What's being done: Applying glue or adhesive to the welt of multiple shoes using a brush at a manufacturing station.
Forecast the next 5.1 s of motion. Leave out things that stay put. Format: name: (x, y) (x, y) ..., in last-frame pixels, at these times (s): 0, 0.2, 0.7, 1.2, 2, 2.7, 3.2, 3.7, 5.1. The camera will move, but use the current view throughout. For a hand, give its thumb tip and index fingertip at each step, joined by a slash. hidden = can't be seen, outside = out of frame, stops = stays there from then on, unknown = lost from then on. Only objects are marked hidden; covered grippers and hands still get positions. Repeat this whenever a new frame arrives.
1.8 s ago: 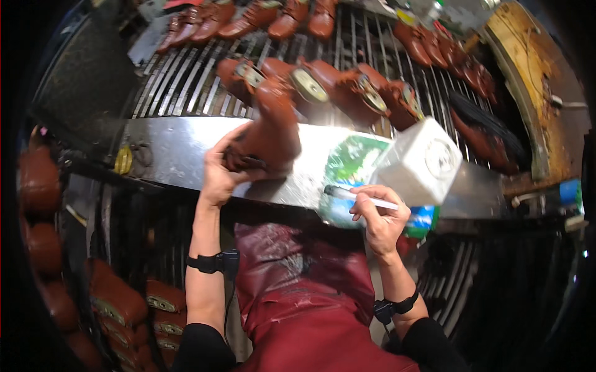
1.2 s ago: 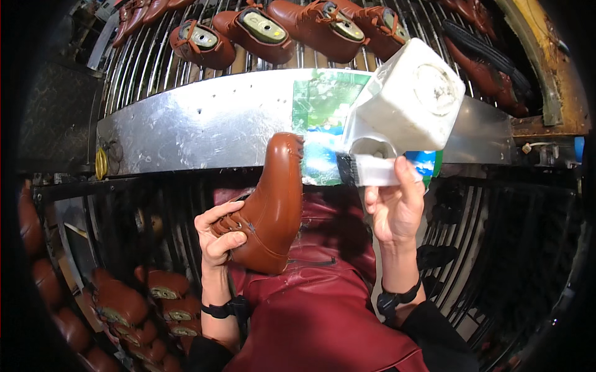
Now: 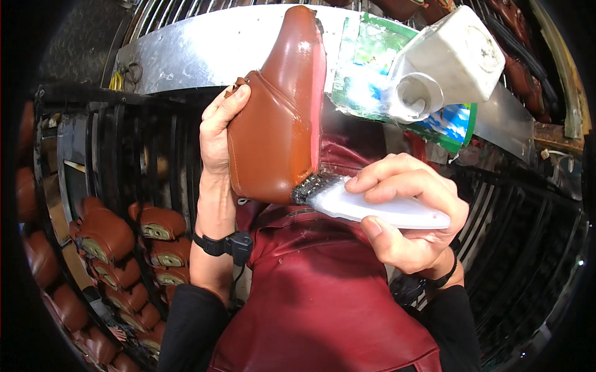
white-handled glue brush: (371, 205) (394, 193) (420, 74) (387, 80) (400, 67) (406, 93) (443, 125) (423, 108) (368, 120)
brown leather shoe: (277, 116) (282, 109) (295, 129) (287, 134) outside outside stops
brown leather shoe: (160, 223) (160, 223) (160, 223) (160, 223) (160, 223) (160, 223) (199, 192) (219, 128) (290, 122)
left hand: (244, 90)/(260, 85) (254, 88)/(273, 76) (255, 113)/(283, 95) (243, 156)/(257, 117) outside (179, 190)/(152, 194) (185, 193)/(184, 184) (219, 101)/(230, 87) (283, 112)/(278, 81)
right hand: (363, 219)/(370, 191) (385, 211)/(390, 177) (410, 76)/(405, 63) (386, 73)/(383, 68) (419, 72)/(406, 71) (438, 79)/(420, 72) (458, 124)/(453, 118) (435, 105)/(426, 103) (387, 115)/(371, 109)

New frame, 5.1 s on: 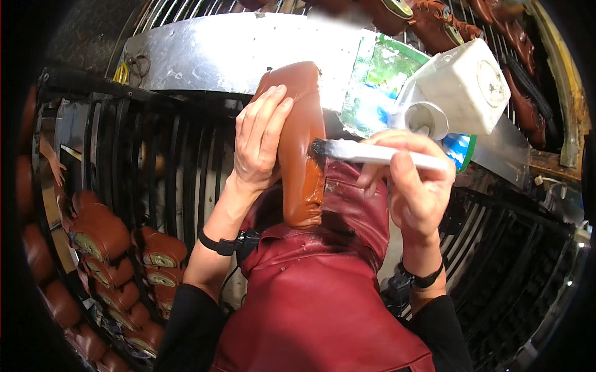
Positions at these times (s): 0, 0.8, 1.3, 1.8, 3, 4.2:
white-handled glue brush: (377, 154) (441, 66) (449, 48) (412, 71) (403, 158) (384, 208)
brown leather shoe: (296, 141) (323, 71) (321, 46) (307, 32) (306, 153) (289, 119)
left hand: (289, 129)/(288, 99) (287, 87)/(297, 20) (295, 72)/(305, 13) (294, 73)/(304, 4) (267, 170)/(275, 132) (254, 89)/(277, 81)
right hand: (396, 153)/(381, 143) (447, 96)/(453, 61) (468, 60)/(455, 39) (404, 71)/(405, 61) (415, 160)/(405, 157) (376, 218)/(379, 197)

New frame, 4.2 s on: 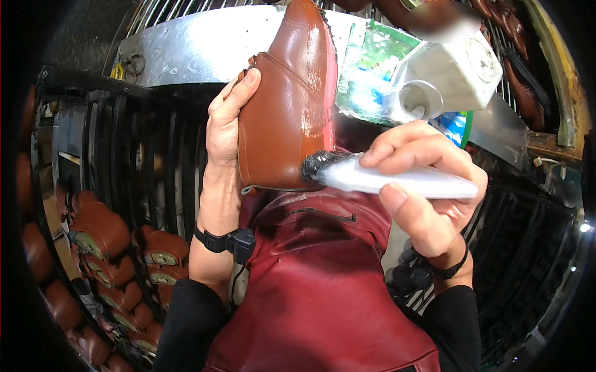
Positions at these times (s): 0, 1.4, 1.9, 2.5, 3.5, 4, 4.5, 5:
white-handled glue brush: (389, 178) (357, 196) (359, 60) (358, 54) (343, 134) (431, 113) (390, 99) (343, 46)
brown leather shoe: (287, 104) (268, 109) (271, 125) (217, 18) outside stops
brown leather shoe: (163, 248) (163, 248) (163, 248) (163, 248) (167, 265) (191, 161) (288, 127) (283, 127)
left hand: (252, 76)/(274, 69) (218, 128)/(240, 89) (221, 150)/(238, 108) (194, 4)/(198, 1) (153, 248)/(162, 256) (175, 166)/(191, 146) (278, 121)/(276, 110) (276, 121)/(274, 109)
right hand: (382, 190)/(384, 166) (351, 212)/(351, 201) (350, 57)/(356, 49) (356, 49)/(348, 53) (358, 119)/(352, 117) (421, 103)/(425, 102) (404, 92)/(391, 91) (343, 41)/(340, 45)

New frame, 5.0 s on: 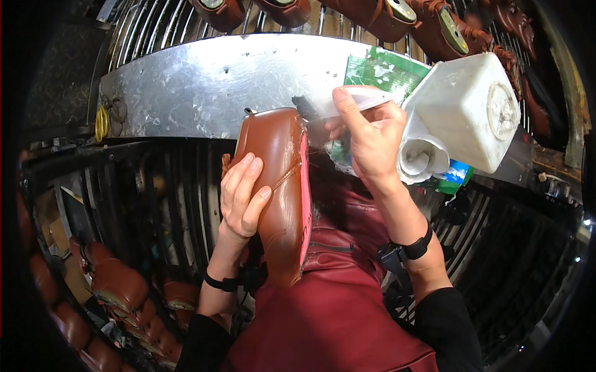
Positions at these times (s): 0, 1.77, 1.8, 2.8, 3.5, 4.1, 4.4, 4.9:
white-handled glue brush: (340, 102) (378, 154) (387, 163) (407, 227) (368, 286) (408, 143) (358, 173) (396, 161)
brown leather shoe: (277, 191) (275, 83) (274, 82) (313, 203) (284, 181) (288, 168) (211, 107) (204, 39)
left hand: (268, 188)/(265, 185) (271, 126)/(271, 56) (270, 130)/(260, 61) (275, 220)/(284, 168) (244, 167)/(264, 144) (253, 165)/(275, 150) (173, 101)/(178, 84) outside
right hand: (340, 97)/(337, 98) (375, 161)/(372, 144) (388, 163)/(385, 149) (424, 232)/(411, 223) (361, 293)/(368, 279) (417, 154)/(404, 141) (385, 166)/(366, 168) (425, 154)/(406, 158)

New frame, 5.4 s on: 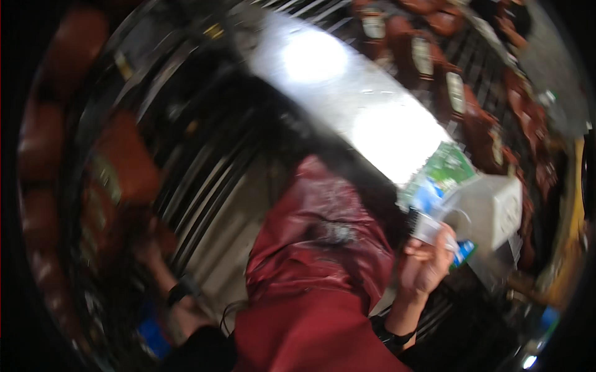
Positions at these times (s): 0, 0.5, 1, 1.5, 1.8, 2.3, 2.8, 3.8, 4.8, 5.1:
white-handled glue brush: (432, 231) (459, 243) (437, 230) (427, 165) (405, 244) (419, 257) (474, 238) (455, 226) (414, 275) (450, 269)
brown leather shoe: (156, 237) (273, 170) (370, 193) (363, 193) (366, 197) (375, 202) (416, 166) (372, 212) (374, 187) (381, 180)
left hand: (156, 223)/(148, 227) (243, 181)/(251, 166) (347, 189)/(357, 182) (347, 189)/(357, 183) (354, 185)/(367, 176) (368, 186)/(388, 164) (390, 158)/(423, 122) (344, 215)/(357, 187) (367, 159)/(377, 154) (373, 145)/(393, 150)
right hand: (448, 231)/(443, 222) (461, 239)/(462, 238) (452, 230)/(443, 224) (431, 163)/(424, 163) (398, 245)/(396, 241) (424, 263)/(418, 255) (464, 252)/(475, 231) (472, 235)/(462, 231) (405, 277)/(415, 267) (439, 282)/(446, 261)

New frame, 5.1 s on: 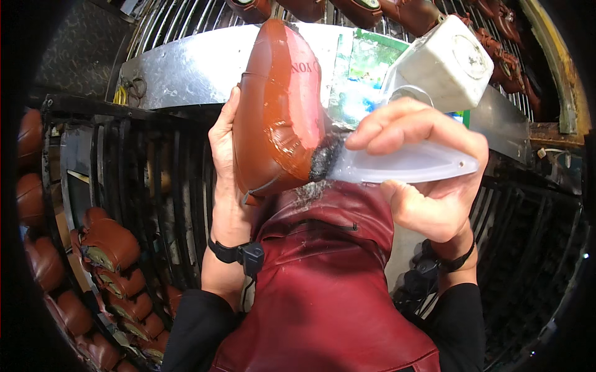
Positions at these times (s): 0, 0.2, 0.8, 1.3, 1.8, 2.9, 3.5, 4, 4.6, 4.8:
white-handled glue brush: (396, 162) (390, 102) (378, 90) (396, 86) (385, 115) (330, 117) (328, 129) (357, 149) (386, 96) (389, 30)
brown leather shoe: (277, 113) (280, 110) (199, 12) (208, 7) stops
brown leather shoe: (173, 299) (173, 299) hidden hidden hidden (265, 116) (259, 117) (271, 136) (269, 65) (266, 22)
left hand: (239, 90)/(268, 78) (241, 102)/(263, 83) (181, 1)/(180, 3) (210, 12)/(178, 15) (192, 273)/(188, 275) (262, 141)/(256, 132) (262, 134)/(260, 123) (270, 130)/(265, 109) (265, 88)/(264, 50) (265, 87)/(266, 34)
right hand: (391, 188)/(377, 154) (390, 118)/(368, 90) (402, 88)/(385, 91) (421, 80)/(403, 80) (413, 106)/(399, 106) (336, 107)/(332, 106) (335, 120)/(332, 123) (363, 158)/(355, 153) (400, 135)/(393, 96) (398, 58)/(386, 26)

